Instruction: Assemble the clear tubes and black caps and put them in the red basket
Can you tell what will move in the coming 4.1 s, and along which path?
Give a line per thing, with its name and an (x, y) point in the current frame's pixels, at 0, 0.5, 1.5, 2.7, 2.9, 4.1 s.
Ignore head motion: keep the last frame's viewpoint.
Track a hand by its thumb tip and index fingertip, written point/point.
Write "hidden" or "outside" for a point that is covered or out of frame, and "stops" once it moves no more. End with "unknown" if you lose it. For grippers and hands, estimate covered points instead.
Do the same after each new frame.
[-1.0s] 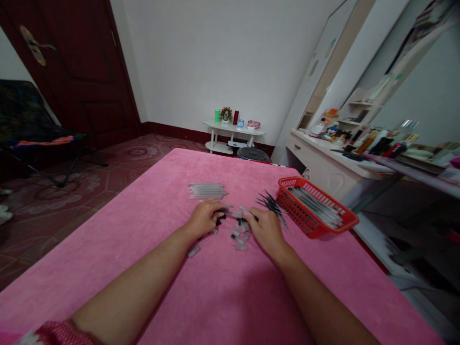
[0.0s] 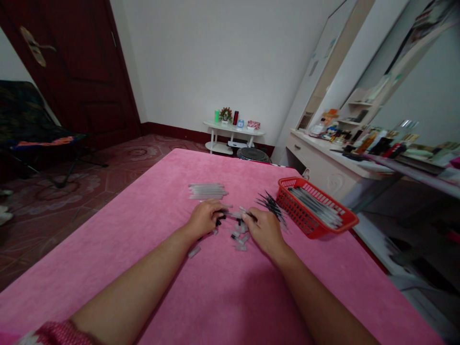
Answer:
right hand: (245, 215)/(246, 223) (244, 216)/(244, 222) (243, 226)/(244, 224) stops

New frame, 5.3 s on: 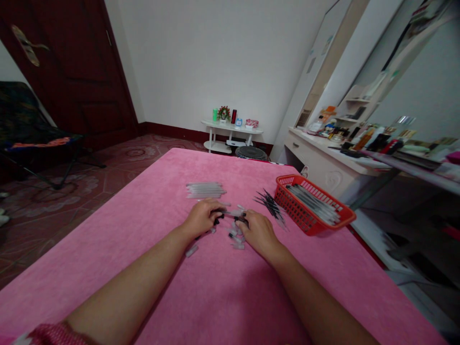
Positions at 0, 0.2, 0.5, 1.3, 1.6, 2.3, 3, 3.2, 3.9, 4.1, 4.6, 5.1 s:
clear pen tube with black end: (226, 214) (225, 214) (226, 214) (225, 213) (225, 213) (225, 212) (195, 186) (198, 188) (212, 197) (214, 201) (215, 206) (221, 208)
clear pen cap: hidden hidden hidden hidden hidden hidden hidden (237, 228) (236, 212) (234, 213) (236, 214) (240, 219)
left hand: (221, 214)/(227, 211) (220, 214)/(227, 212) (220, 214)/(227, 211) (221, 214)/(227, 211) (221, 213)/(228, 211) (221, 213)/(227, 211) (205, 190)/(197, 185) (208, 191)/(200, 185) (225, 202)/(218, 198) (229, 205)/(220, 204) (233, 210)/(222, 210) (236, 217)/(226, 212)
right hand: (240, 222)/(241, 222) (240, 222)/(240, 221) (240, 222)/(241, 221) (240, 222)/(241, 222) (243, 224)/(243, 221) (247, 213)/(245, 212) (239, 233)/(241, 226) (241, 234)/(240, 229) (240, 216)/(239, 215) (239, 216)/(239, 216) (241, 217)/(241, 219) (237, 224)/(239, 227)

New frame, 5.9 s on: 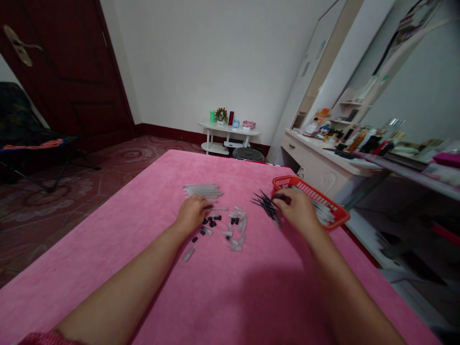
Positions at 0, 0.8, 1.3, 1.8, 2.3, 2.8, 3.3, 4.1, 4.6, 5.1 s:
clear pen tube: (215, 208) (215, 207) (215, 208) (216, 209) (219, 213) (201, 192) (207, 196) (217, 208) (221, 211) (222, 213)
thin black pen refill: hidden (267, 211) (268, 214) (251, 215) (241, 217) (201, 193) (207, 196) hidden hidden hidden
small black cap: hidden hidden hidden (232, 221) (232, 221) (232, 221) (232, 222) (242, 210) (240, 211) (239, 212)
left hand: (209, 210)/(214, 208) (211, 208)/(217, 205) (210, 209)/(217, 206) (213, 209)/(219, 208) (217, 212)/(222, 213) (202, 196)/(204, 191) (207, 199)/(209, 195) (214, 209)/(220, 206) (215, 212)/(221, 210) (217, 213)/(223, 211)
right hand: (275, 200)/(272, 198) (270, 216)/(273, 214) (284, 219)/(281, 220) (260, 216)/(253, 216) (255, 218)/(249, 218) (243, 209)/(242, 210) (238, 224)/(229, 220) (245, 209)/(244, 207) (241, 214)/(240, 210) (241, 214)/(239, 211)

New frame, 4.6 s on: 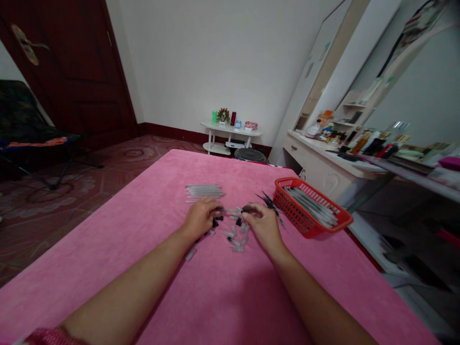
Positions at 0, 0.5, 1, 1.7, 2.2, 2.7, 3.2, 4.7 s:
clear pen tube: (223, 212) (224, 213) (225, 214) (225, 215) (226, 216) (226, 216) (226, 216) (217, 202)
small black cap: (242, 212) (241, 213) (241, 214) hidden hidden hidden hidden (200, 188)
left hand: (217, 212)/(224, 210) (219, 213)/(225, 211) (220, 214)/(226, 212) (220, 215)/(226, 214) (221, 216)/(226, 215) (220, 216)/(226, 215) (221, 216)/(226, 216) (223, 203)/(218, 198)
right hand: (244, 215)/(243, 211) (244, 215)/(241, 212) (244, 215)/(241, 212) (242, 213)/(243, 219) (243, 214)/(244, 224) (241, 216)/(242, 223) (241, 215)/(243, 223) (239, 222)/(237, 223)

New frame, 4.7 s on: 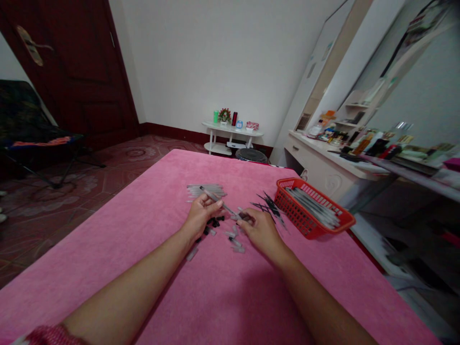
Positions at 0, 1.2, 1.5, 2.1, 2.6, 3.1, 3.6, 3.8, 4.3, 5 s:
clear pen tube: (218, 202) (215, 201) (215, 202) (217, 205) (219, 207) (261, 190) (296, 203) hidden hidden hidden
clear pen tube: hidden hidden hidden hidden hidden hidden (211, 208) (212, 208) (215, 208) (220, 213)
thin black pen refill: hidden hidden hidden hidden hidden hidden hidden (266, 214) (261, 215) (246, 218)
clear pen cap: hidden (243, 211) (241, 212) (238, 213) (240, 216) (277, 198) hidden hidden hidden hidden
small black cap: (201, 188) (197, 191) (197, 192) (199, 199) (199, 199) (242, 179) hidden hidden hidden hidden
left hand: (224, 203)/(220, 198) (222, 202)/(218, 200) (222, 201)/(218, 200) (228, 206)/(220, 206) (230, 208)/(219, 208) (222, 204)/(224, 200) (211, 209)/(216, 208) (212, 208)/(218, 209) (214, 209)/(223, 206) (220, 213)/(227, 213)
right hand: (241, 222)/(239, 223) (248, 212)/(248, 212) (244, 213)/(246, 213) (244, 217)/(243, 218) (244, 217)/(247, 218) (272, 200)/(269, 199) (282, 203)/(279, 201) (266, 221)/(270, 220) (275, 219)/(269, 219) (259, 220)/(253, 220)

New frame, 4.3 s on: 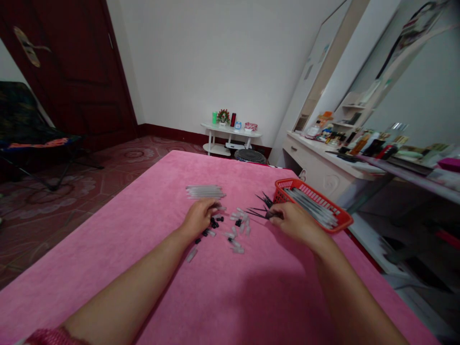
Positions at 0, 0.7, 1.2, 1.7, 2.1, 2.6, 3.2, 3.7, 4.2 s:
clear pen tube: (214, 209) (219, 213) (212, 202) (213, 200) (218, 206) (220, 209) (223, 213) (227, 217) (229, 217)
thin black pen refill: (260, 216) (245, 218) (223, 201) (215, 200) hidden hidden hidden hidden hidden
left hand: (213, 210)/(222, 207) (219, 214)/(226, 214) (215, 206)/(220, 203) (214, 204)/(218, 200) (217, 208)/(223, 205) (218, 211)/(226, 209) (221, 214)/(228, 212) (225, 216)/(230, 216) (226, 217)/(232, 217)
right hand: (274, 219)/(268, 220) (257, 220)/(252, 220) (247, 208)/(247, 199) (242, 227)/(235, 221) (238, 227)/(232, 221) (240, 228)/(235, 224) (239, 218)/(237, 216) (241, 220)/(238, 218) (239, 216)/(240, 219)

